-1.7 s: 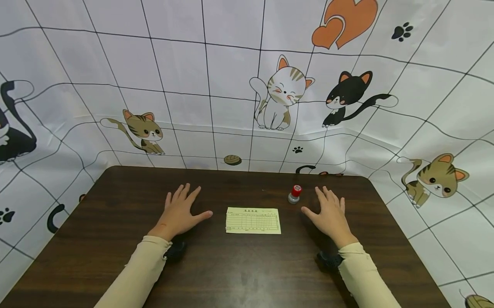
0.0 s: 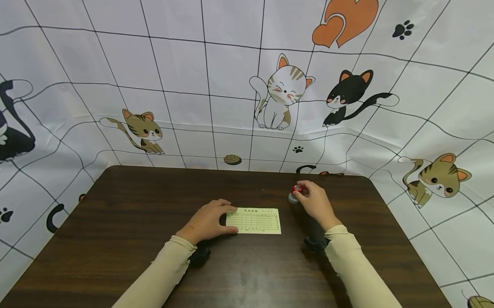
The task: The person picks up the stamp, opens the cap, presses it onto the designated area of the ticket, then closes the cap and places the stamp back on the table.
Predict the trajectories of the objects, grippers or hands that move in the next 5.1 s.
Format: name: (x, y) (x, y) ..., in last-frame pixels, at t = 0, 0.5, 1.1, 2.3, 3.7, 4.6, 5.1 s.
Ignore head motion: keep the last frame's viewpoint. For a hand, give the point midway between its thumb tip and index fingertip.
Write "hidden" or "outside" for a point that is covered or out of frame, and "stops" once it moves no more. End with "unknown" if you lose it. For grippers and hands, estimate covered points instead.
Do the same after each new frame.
red and gray stamp: (296, 192) (295, 193) (295, 196) (296, 197) (295, 197) (271, 191) (260, 194)
translucent round stamp cap: (293, 198) (293, 199) (293, 203) (293, 204) (293, 204) (263, 194) (251, 196)
left hand: (235, 219) (235, 221) (236, 215) (235, 213) (236, 204) (241, 197) (243, 199)
right hand: (293, 188) (293, 188) (292, 191) (292, 193) (293, 194) (270, 190) (262, 192)

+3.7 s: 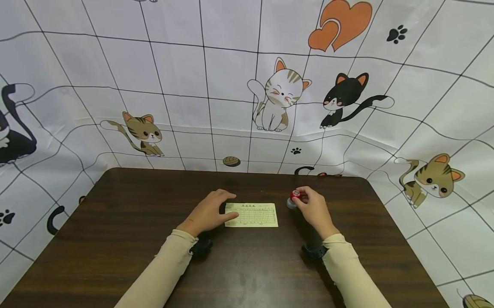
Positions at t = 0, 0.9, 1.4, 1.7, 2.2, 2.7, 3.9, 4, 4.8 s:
red and gray stamp: (293, 198) (270, 192) (258, 195) (255, 197) (251, 199) stops
translucent round stamp cap: (291, 204) (262, 195) (250, 197) (245, 199) (241, 201) stops
right hand: (291, 195) (268, 190) (260, 193) (257, 196) (254, 198) (253, 201) stops

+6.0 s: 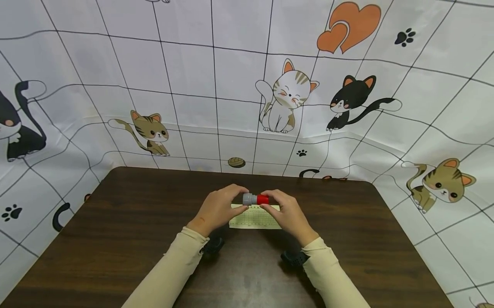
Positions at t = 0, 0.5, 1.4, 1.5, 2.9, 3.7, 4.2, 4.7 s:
red and gray stamp: (258, 199) (259, 199) (265, 193) (266, 192) (272, 190) (276, 190) (286, 191) (289, 195)
translucent round stamp cap: (246, 199) (246, 199) (238, 193) (236, 193) (213, 189) stops
left hand: (245, 200) (247, 199) (238, 194) (236, 193) (211, 188) (208, 188) (211, 188) (236, 208)
right hand: (258, 201) (258, 201) (265, 195) (266, 195) (272, 192) (276, 191) (286, 192) (291, 196)

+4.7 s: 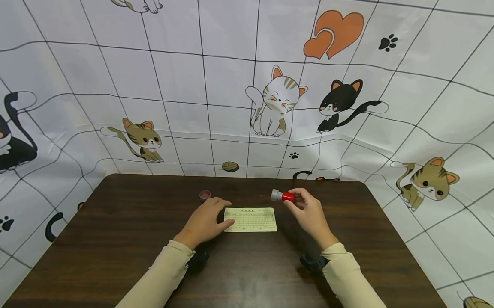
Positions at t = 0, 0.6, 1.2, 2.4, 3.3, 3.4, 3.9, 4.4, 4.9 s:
red and gray stamp: (283, 197) (282, 203) (280, 207) (280, 207) (275, 215) (276, 215) (275, 218) stops
left hand: (230, 211) (235, 222) stops
right hand: (284, 198) (282, 203) (281, 208) (280, 204) (272, 213) (272, 212) (270, 215) (269, 218) (269, 220)

